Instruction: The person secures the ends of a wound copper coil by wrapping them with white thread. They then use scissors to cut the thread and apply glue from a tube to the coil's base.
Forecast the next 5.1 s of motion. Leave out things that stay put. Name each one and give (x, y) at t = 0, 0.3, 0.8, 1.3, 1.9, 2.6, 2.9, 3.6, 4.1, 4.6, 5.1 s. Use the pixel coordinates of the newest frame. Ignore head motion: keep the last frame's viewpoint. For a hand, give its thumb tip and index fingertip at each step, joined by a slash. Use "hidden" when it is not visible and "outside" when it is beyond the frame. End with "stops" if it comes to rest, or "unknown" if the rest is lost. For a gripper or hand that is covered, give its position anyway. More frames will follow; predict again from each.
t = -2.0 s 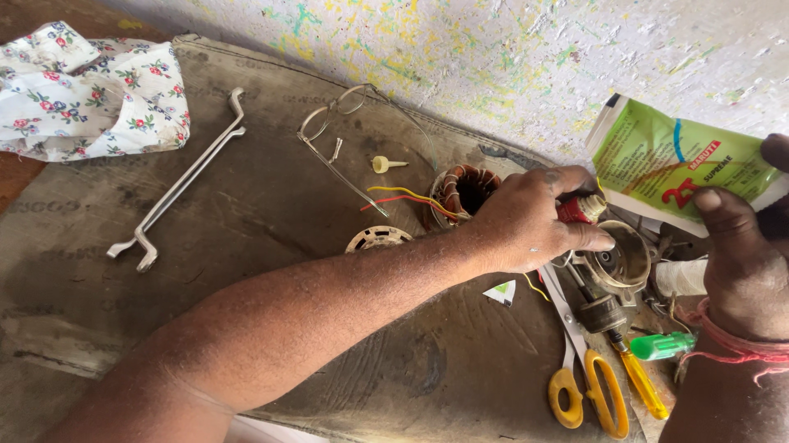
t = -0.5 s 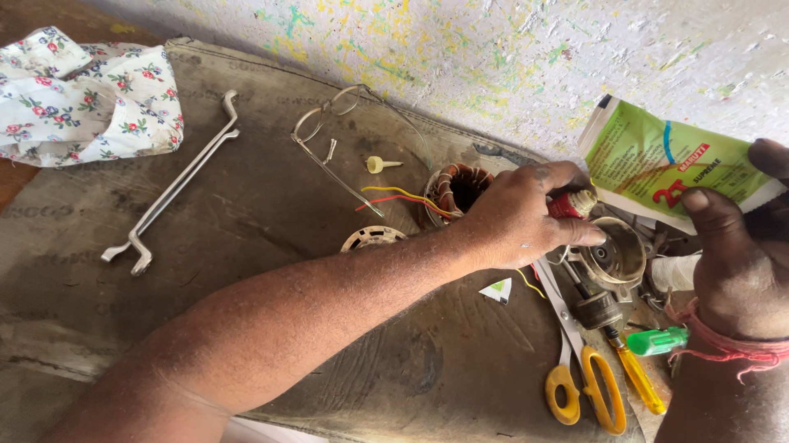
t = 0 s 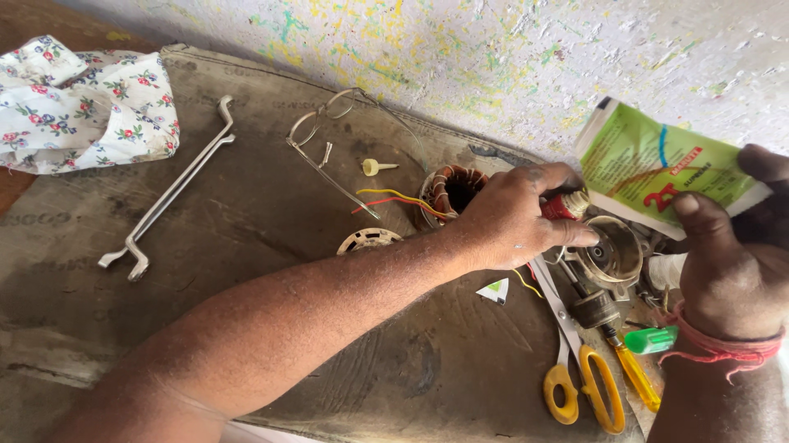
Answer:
green 2T oil sachet: (668, 167) (661, 169) (649, 169) (642, 162) (637, 178) (532, 86) (451, 74) (487, 94) (621, 181) (609, 166) (604, 167)
small red and yellow bottle: (565, 207) (567, 206) (572, 198) (549, 202) (540, 206) (530, 211) stops
left hand: (596, 241)/(584, 197) (594, 243)/(576, 204) (599, 236)/(589, 185) (556, 233)/(563, 188) (538, 234)/(550, 190) (517, 69)/(515, 50) (441, 49)/(443, 35) (480, 87)/(472, 71) (611, 155)/(624, 157) (613, 109)/(585, 117) (579, 133)/(567, 127)
right hand: (683, 198)/(742, 165) (677, 197)/(740, 169) (718, 174)/(698, 160) (708, 191)/(677, 162) (720, 190)/(671, 170) (745, 197)/(650, 162) (735, 200)/(643, 164) (701, 199)/(632, 170) (656, 188)/(626, 169) (652, 191)/(667, 163) (640, 205)/(672, 156)

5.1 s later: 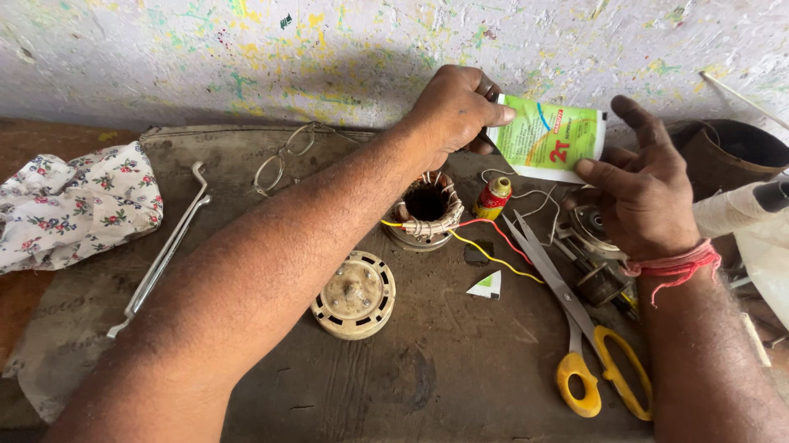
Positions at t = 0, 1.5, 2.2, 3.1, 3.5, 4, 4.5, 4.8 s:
left hand: (511, 114)/(500, 111) (491, 140)/(485, 134) (494, 132)/(492, 137) (495, 141)/(491, 145) stops
right hand: (591, 164)/(617, 106) (601, 153)/(598, 152) (591, 148)/(591, 155) (582, 152)/(581, 169) (582, 151)/(581, 167) (576, 154)/(581, 163) (560, 159)/(558, 160) (548, 164)/(546, 164)

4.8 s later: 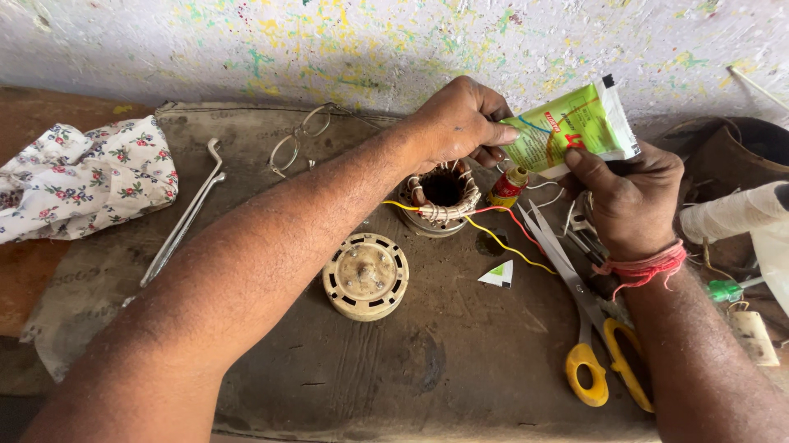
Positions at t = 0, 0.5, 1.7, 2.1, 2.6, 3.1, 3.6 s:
green 2T oil sachet: (568, 129) (570, 136) (578, 142) (578, 143) (576, 142) (577, 138) (582, 138)
left hand: (516, 133)/(512, 138) (517, 137)/(515, 138) (577, 144)/(560, 134) (569, 153)/(561, 138) (545, 154)/(547, 137) (523, 162)/(534, 138) (607, 132)/(583, 126)
right hand: (573, 153)/(571, 153) (561, 157)/(559, 161) (593, 152)/(589, 157) (593, 146)/(585, 155) (596, 146)/(587, 163) (604, 140)/(591, 147) (593, 144)/(591, 150)

